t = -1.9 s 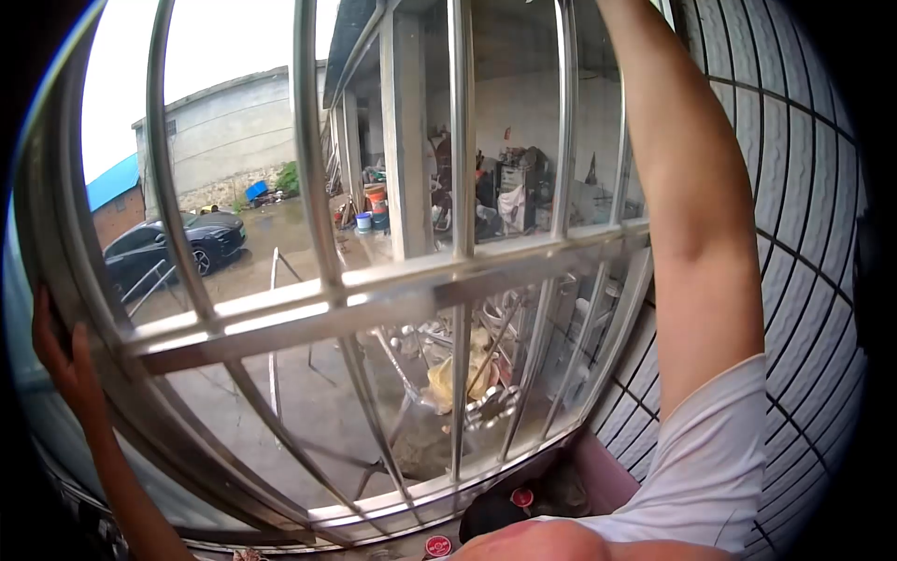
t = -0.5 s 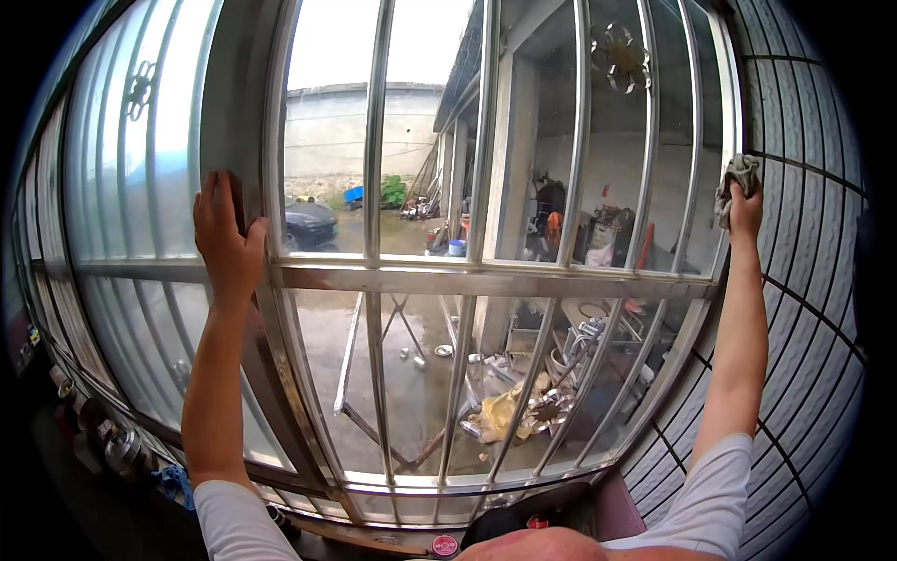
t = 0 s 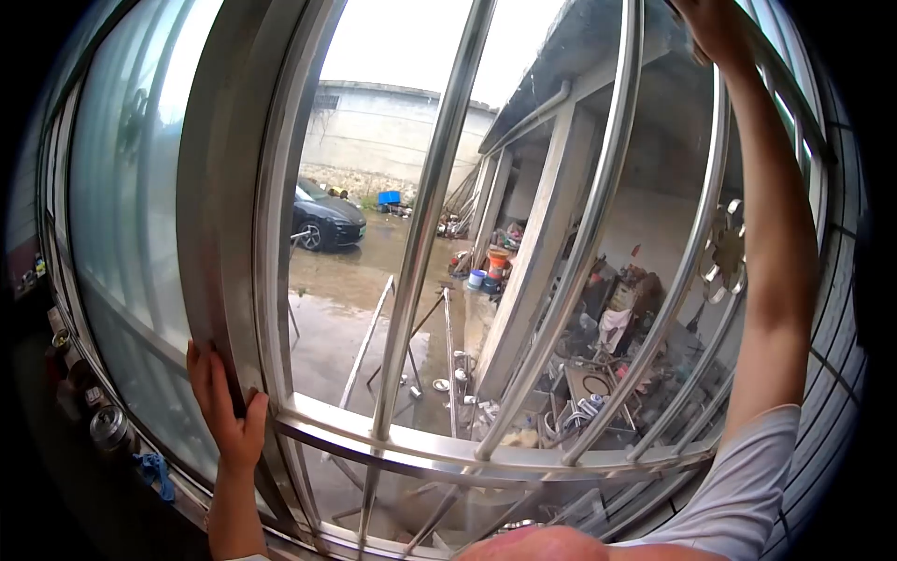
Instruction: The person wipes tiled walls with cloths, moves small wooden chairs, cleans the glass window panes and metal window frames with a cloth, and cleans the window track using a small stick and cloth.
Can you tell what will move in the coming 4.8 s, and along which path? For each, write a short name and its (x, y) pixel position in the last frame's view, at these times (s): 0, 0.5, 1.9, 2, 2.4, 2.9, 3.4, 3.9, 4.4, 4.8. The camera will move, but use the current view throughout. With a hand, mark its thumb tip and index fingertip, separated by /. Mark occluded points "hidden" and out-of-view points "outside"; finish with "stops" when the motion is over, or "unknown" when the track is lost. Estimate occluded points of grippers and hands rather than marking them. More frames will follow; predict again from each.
grey-green cloth: (690, 25) (639, 269) (709, 351) (734, 368) (761, 384) (597, 143) (699, 420) (707, 445) (638, 475) (698, 455)
right hand: outside (643, 187)/(632, 156) (679, 373)/(699, 365) (714, 382)/(730, 373) (758, 388)/(769, 382) (603, 135)/(586, 125) (690, 437)/(711, 421) (708, 458)/(712, 444) (659, 485)/(654, 484) (714, 460)/(713, 447)

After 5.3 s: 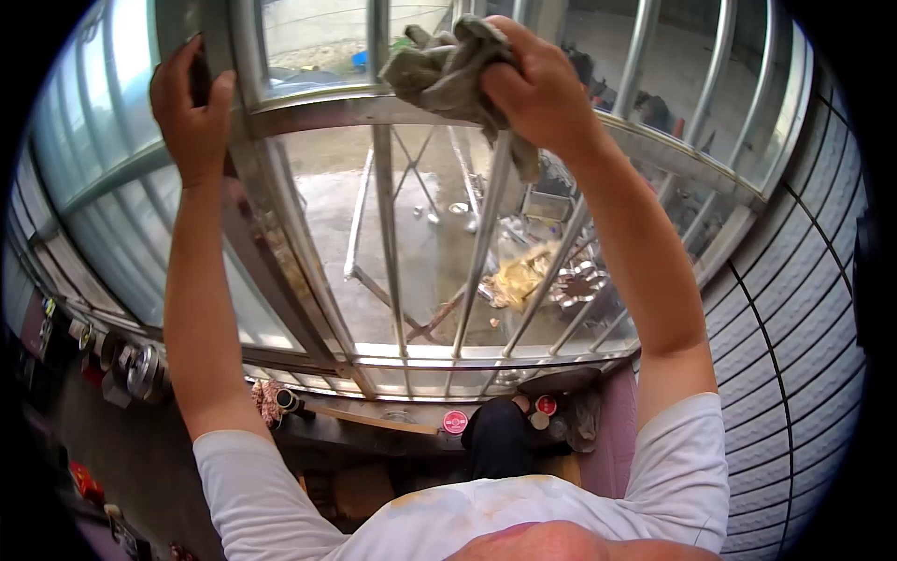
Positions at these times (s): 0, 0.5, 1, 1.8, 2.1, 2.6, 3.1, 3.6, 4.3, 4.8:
grey-green cloth: (451, 77) (327, 145) (718, 183) (640, 221) (569, 291) (554, 371) (498, 386) (476, 380) (510, 407) (406, 532)
left hand: (225, 71)/(203, 40) (219, 70)/(198, 41) (191, 77)/(177, 60) (197, 72)/(178, 54) (226, 63)/(197, 37) (263, 486)/(239, 475) outside outside outside outside
right hand: (487, 64)/(472, 42) (276, 124)/(279, 95) (739, 170)/(742, 153) (667, 220)/(653, 210) (603, 269)/(573, 253) (524, 357)/(536, 336) (486, 389)/(494, 369) (466, 385)/(469, 368) (492, 399)/(495, 389) (395, 518)/(396, 513)

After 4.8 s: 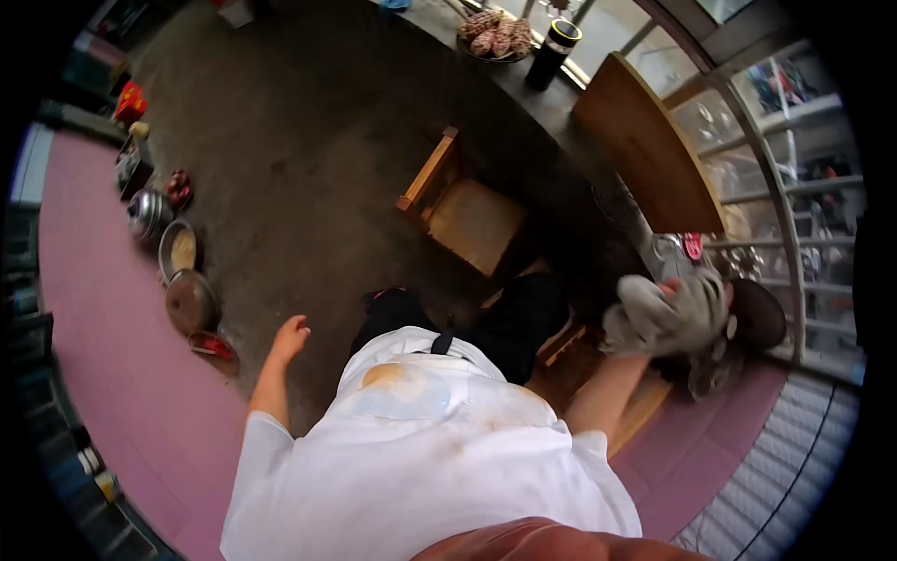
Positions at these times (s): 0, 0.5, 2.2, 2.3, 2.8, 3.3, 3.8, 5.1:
grey-green cloth: (664, 314) (230, 400) (437, 498) (431, 484) (254, 259) (219, 95) (269, 26) outside
blue cloth: (395, 4) (395, 4) (395, 4) (395, 4) (395, 4) (395, 4) (395, 4) (368, 10)
left hand: (305, 332)/(302, 318) (251, 318)/(252, 310) (236, 277)/(240, 276) (241, 279)/(245, 276) (245, 201)/(294, 197) (197, 72)/(230, 69) (249, 27)/(271, 21) outside
right hand: (679, 278)/(688, 272) (221, 251)/(229, 230) (480, 537)/(491, 517) (476, 520)/(483, 497) (283, 247)/(258, 202) (242, 82)/(249, 66) (330, 6)/outside outside

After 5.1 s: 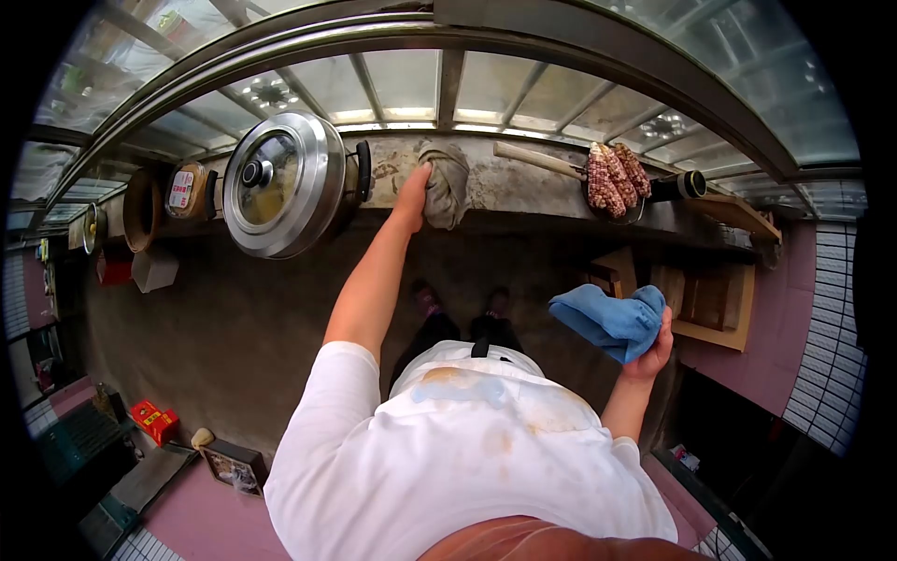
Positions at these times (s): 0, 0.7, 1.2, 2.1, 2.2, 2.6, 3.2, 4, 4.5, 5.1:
blue cloth: (611, 318) (628, 295) (646, 324) (617, 293) (616, 285) (626, 279) (727, 269) hidden hidden hidden
left hand: (426, 169)/(442, 171) (584, 308)/(585, 293) (641, 337)/(636, 325) (610, 265)/(618, 266) (607, 263)/(621, 266) (642, 289)/(650, 295) (667, 200)/(677, 188) (541, 137)/(540, 120) (651, 119)/(655, 102) (554, 166)/(558, 151)
right hand: (669, 328)/(658, 308) (669, 289)/(668, 272) (674, 306)/(678, 295) (630, 312)/(623, 307) (628, 308)/(620, 302) (609, 266)/(597, 249) (747, 267)/(742, 242) unknown

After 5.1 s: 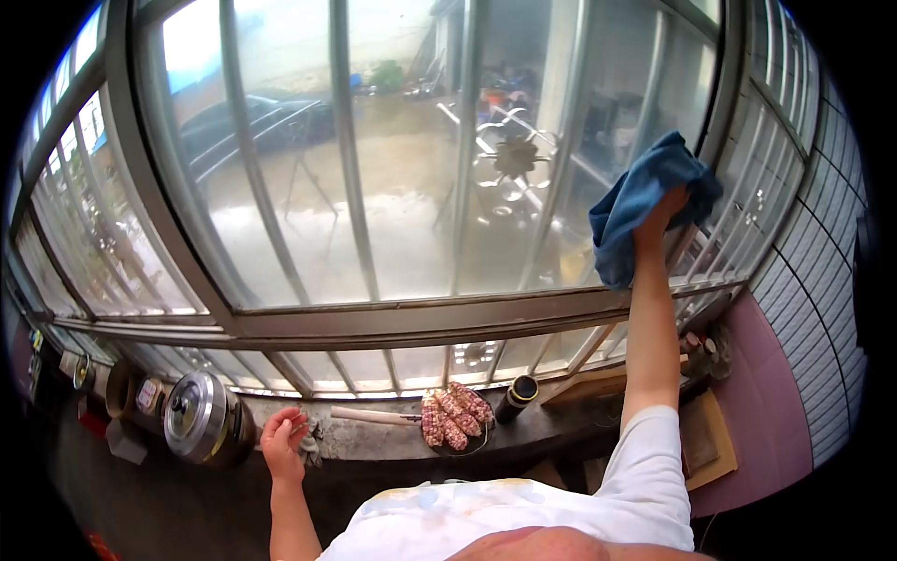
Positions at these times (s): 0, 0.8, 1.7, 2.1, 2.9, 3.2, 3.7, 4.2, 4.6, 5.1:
blue cloth: (648, 203) (203, 146) (640, 244) (499, 300) (341, 258) (575, 365) (627, 435) (654, 340) (636, 215) (615, 69)
metal-framed sliding window pane: (406, 119) (406, 119) (406, 119) (369, 216) (306, 204) (282, 229) (223, 226) (153, 157) (149, 132) (149, 132)
left hand: (286, 420)/(291, 410) (225, 411)/(229, 399) (202, 225)/(178, 196) (188, 235)/(183, 207) (161, 242)/(157, 218) (123, 252)/(117, 232) (160, 256)/(142, 232) (190, 252)/(161, 226) stops
right hand: (631, 175)/(666, 161) (170, 108)/(174, 80) (640, 210)/(658, 199) (465, 291)/(487, 267) (350, 248)/(357, 220) (615, 318)/(654, 304) (668, 436)/(702, 437) (661, 318)/(692, 305) (652, 171)/(662, 161) (574, 14)/(588, 7)

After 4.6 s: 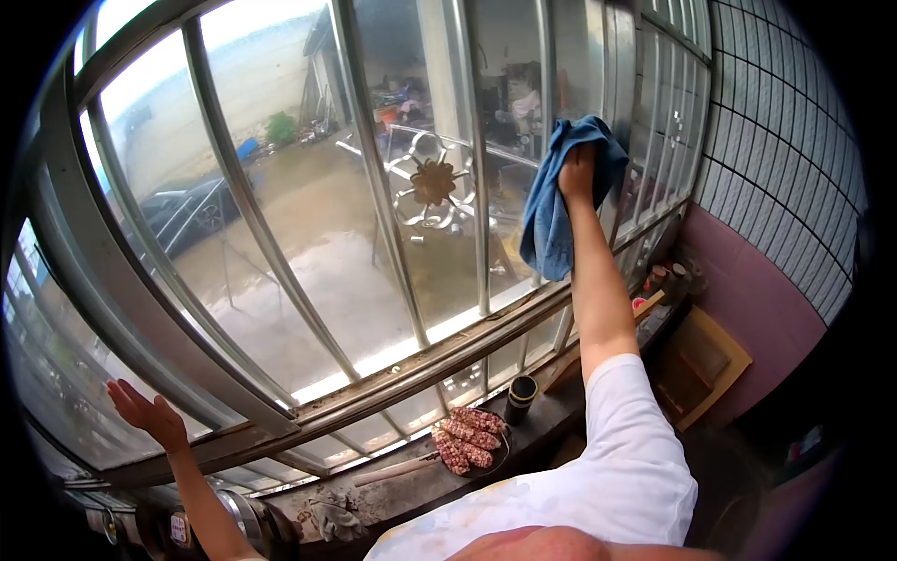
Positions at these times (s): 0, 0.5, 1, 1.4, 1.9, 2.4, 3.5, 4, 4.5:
blue cloth: (568, 189) (506, 56) (309, 146) (579, 108) (319, 79) (127, 246) (135, 310) (226, 398) (247, 247)
metal-framed sliding window pane: (77, 309) (77, 309) (54, 320) (56, 366) (43, 380) (46, 388) (61, 398) stops
left hand: (154, 395)/(118, 380) (156, 397)/(120, 381) (205, 333)/(149, 315) (188, 349)/(143, 322) (139, 375)/(98, 359) (126, 383)/(93, 364) (131, 380)/(100, 360) unknown
right hand: (570, 140)/(576, 127) (449, 12)/(461, 0) (251, 148)/(249, 117) (571, 54)/(572, 48) (245, 101)/(271, 68) (59, 244)/(68, 222) (78, 251)/(73, 231) (224, 407)/(192, 396) (223, 192)/(199, 152)

